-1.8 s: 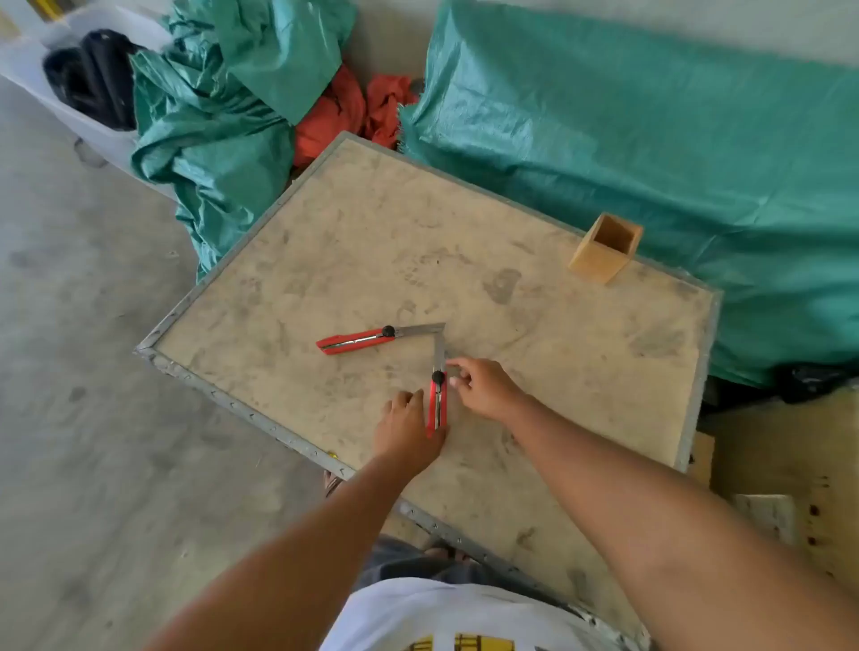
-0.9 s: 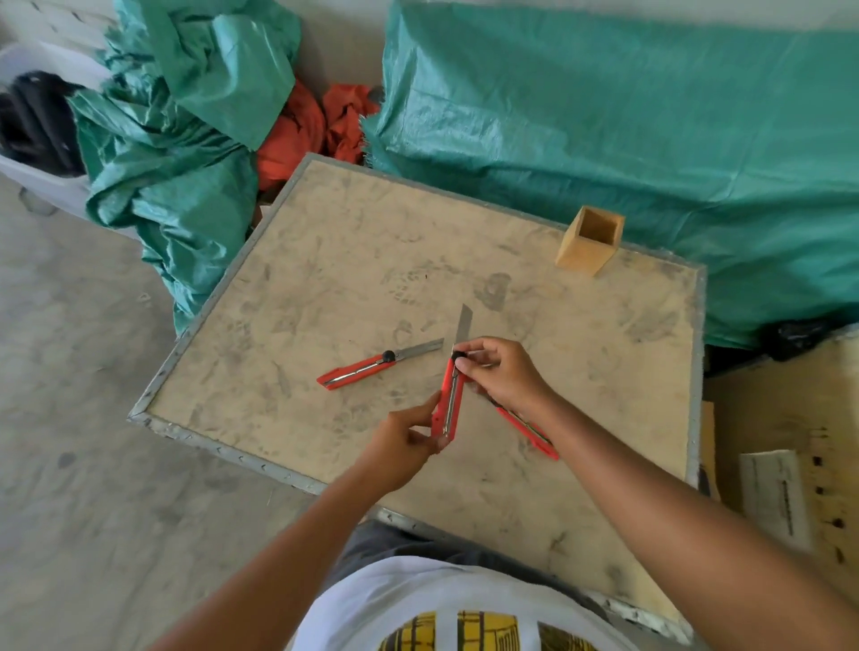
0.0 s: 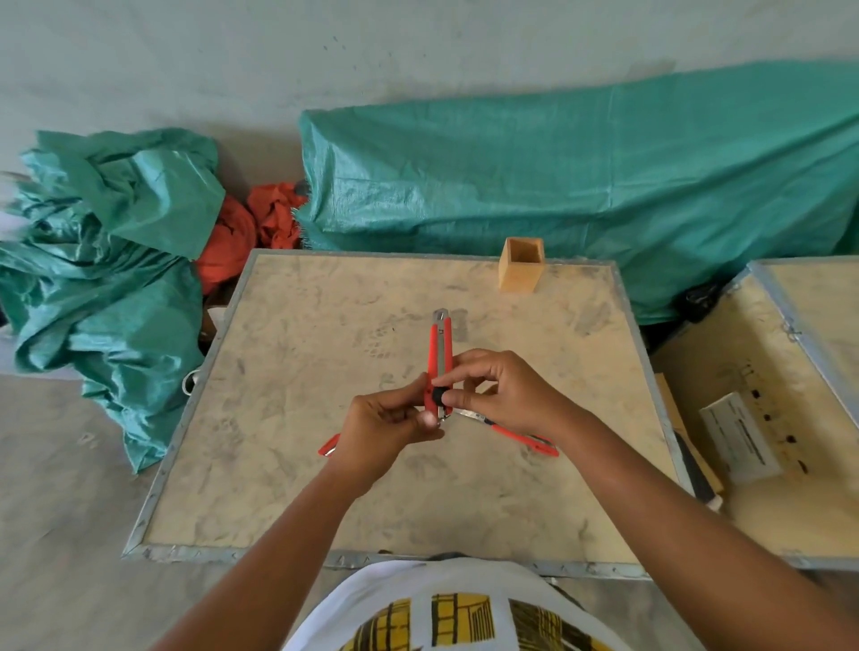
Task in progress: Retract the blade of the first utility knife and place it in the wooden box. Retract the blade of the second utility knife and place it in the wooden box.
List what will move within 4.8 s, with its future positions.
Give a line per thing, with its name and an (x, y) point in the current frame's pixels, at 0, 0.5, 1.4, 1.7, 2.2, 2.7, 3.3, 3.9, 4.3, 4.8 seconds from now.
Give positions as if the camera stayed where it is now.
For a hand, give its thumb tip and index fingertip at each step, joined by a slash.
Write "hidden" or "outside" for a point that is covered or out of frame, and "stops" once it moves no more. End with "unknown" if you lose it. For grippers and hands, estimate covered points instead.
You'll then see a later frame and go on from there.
red utility knife: (440, 362) (455, 354) (530, 272) (543, 232) (530, 243) stops
red utility knife: (330, 444) (330, 444) (330, 444) (330, 444) (330, 444) (330, 444) (330, 444) (379, 430) (378, 433) (414, 412)
left hand: (435, 419)/(434, 377) (452, 421)/(448, 374) (524, 310)/(526, 278) (535, 266)/(539, 238) (527, 262)/(506, 235) (522, 260)/(515, 240) (419, 329)/(412, 313) (343, 448)/(351, 433) (351, 450)/(356, 427) (382, 439)/(388, 412)
right hand: (443, 399)/(432, 379) (454, 399)/(456, 384) (542, 279)/(536, 253) (551, 238)/(547, 219) (536, 246)/(531, 233) (543, 250)/(541, 230) (450, 329)/(448, 314) (373, 423)/(384, 402) (376, 406)/(379, 398) (418, 376)/(413, 359)

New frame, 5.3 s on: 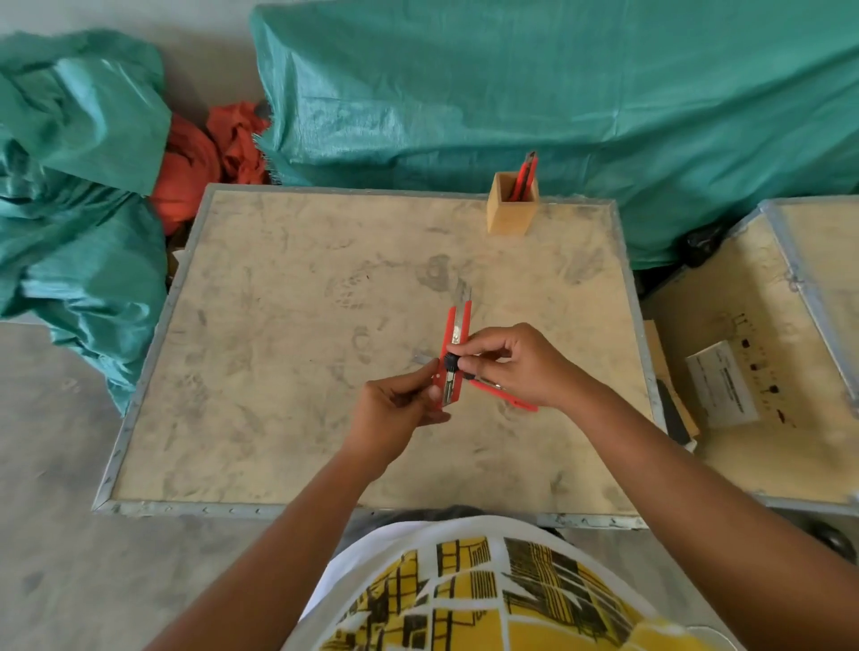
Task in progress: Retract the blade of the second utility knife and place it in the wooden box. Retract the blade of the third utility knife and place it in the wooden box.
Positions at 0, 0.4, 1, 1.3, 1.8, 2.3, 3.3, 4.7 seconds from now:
red utility knife: (455, 346) (488, 345) (464, 332) (466, 313) (503, 259) (550, 157) (533, 180) (533, 180)
left hand: (436, 392)/(437, 364) (487, 406)/(485, 370) (460, 402)/(455, 359) (453, 380)/(449, 339) (485, 305)/(498, 264) (533, 197)/(537, 163) (517, 211)/(504, 183) (468, 373)/(459, 349)
right hand: (460, 364)/(447, 349) (504, 376)/(494, 364) (477, 374)/(465, 355) (468, 347)/(468, 335) (515, 259)/(510, 236) (557, 164)/(554, 142) (549, 199)/(542, 183) (483, 363)/(470, 349)

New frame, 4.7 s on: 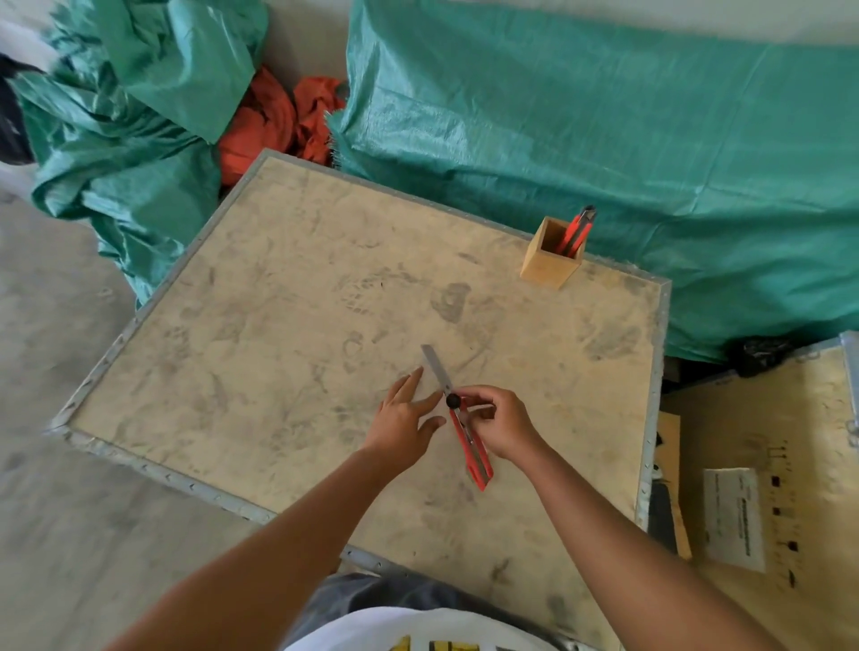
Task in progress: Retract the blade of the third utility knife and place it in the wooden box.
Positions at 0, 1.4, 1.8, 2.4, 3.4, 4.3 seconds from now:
red utility knife: (467, 436) (440, 314) (452, 310) (464, 311) (561, 248) (563, 227)
left hand: (442, 420)/(443, 391) (408, 374)/(424, 329) (417, 373)/(434, 327) (429, 373)/(444, 325) (524, 295)/(551, 255) (542, 261)/(552, 231)
right hand: (462, 414)/(453, 395) (430, 356)/(427, 334) (440, 357)/(432, 326) (437, 353)/(453, 337) (561, 266)/(563, 237) (569, 237)/(572, 215)

